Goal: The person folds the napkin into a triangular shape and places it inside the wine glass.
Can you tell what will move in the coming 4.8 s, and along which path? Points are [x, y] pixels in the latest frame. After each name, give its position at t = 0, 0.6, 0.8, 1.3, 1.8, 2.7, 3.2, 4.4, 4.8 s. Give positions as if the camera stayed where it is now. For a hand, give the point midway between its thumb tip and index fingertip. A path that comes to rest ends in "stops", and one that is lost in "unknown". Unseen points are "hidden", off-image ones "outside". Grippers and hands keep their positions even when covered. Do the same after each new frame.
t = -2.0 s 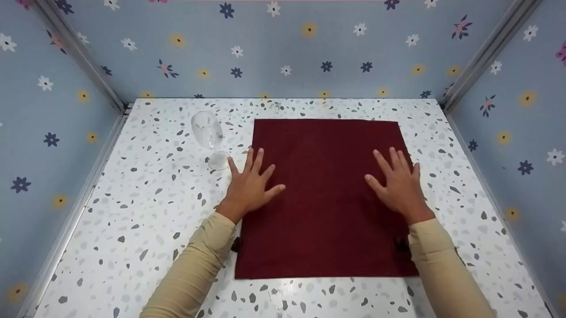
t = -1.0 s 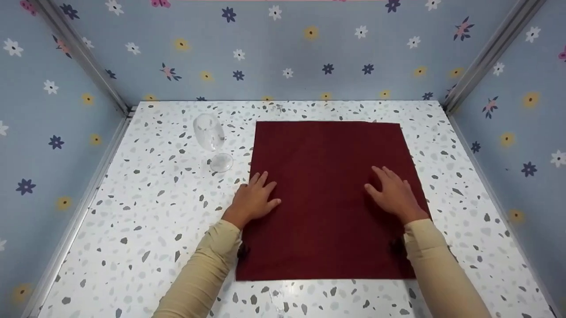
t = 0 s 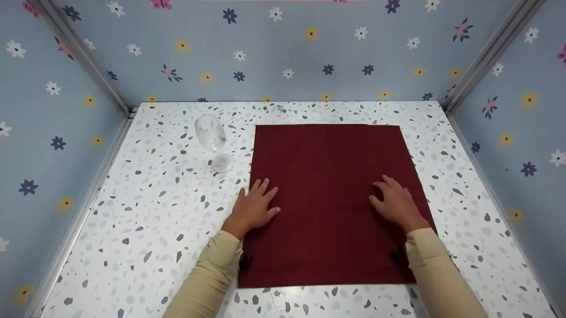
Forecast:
right hand: [366, 186] [368, 187] [368, 183] [369, 171] [374, 161] [376, 150] [380, 149] [388, 144] [388, 138]

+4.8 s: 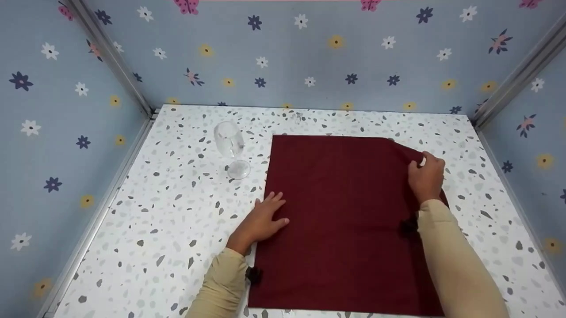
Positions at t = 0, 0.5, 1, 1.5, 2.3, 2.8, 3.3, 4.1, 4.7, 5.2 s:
right hand: [411, 153] [411, 153] [409, 158] [400, 158] [404, 154] [397, 157] [395, 156] [383, 163] [372, 170] [363, 176]

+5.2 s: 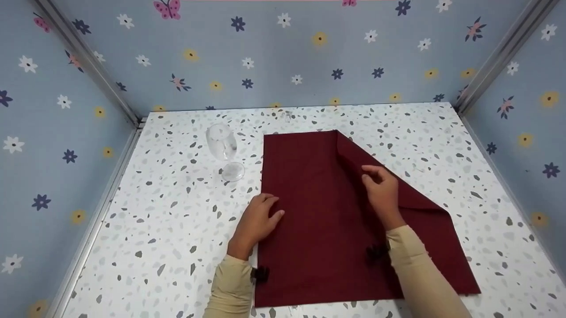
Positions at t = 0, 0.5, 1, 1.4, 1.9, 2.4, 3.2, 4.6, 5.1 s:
dark red cloth napkin: [342, 214] [342, 214] [341, 215] [340, 216] [338, 218] [336, 219] [335, 221] [333, 226] [333, 227]
right hand: [357, 167] [353, 172] [348, 175] [341, 180] [332, 189] [325, 196] [316, 206] [293, 231] [288, 234]

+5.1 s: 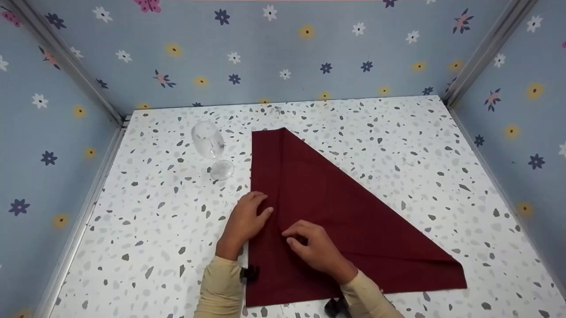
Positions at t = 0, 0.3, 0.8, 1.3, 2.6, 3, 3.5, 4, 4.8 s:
right hand: [278, 233] [274, 236] [268, 246] [261, 255] [258, 268] [256, 275] [250, 276] [251, 275] [249, 291]

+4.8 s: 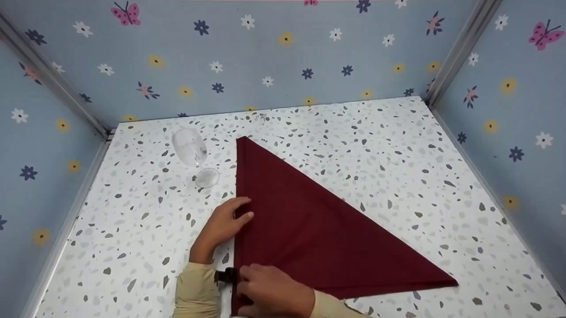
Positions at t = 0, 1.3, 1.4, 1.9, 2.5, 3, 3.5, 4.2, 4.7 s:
right hand: [235, 300] [233, 295] [233, 294] [233, 292] [240, 279] [273, 242] [305, 221] [335, 213] [332, 208]

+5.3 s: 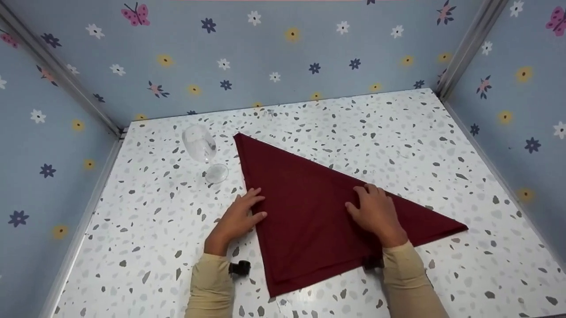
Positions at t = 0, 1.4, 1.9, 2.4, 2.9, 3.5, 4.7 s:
dark red cloth napkin: [315, 216] [319, 206] [320, 207] [321, 202] [322, 201] [327, 195] [332, 188]
left hand: [258, 200] [266, 212] [265, 215] [269, 217] [273, 217] [277, 215] [291, 208]
right hand: [345, 191] [359, 193] [364, 201] [365, 197] [361, 197] [362, 198] [349, 201]

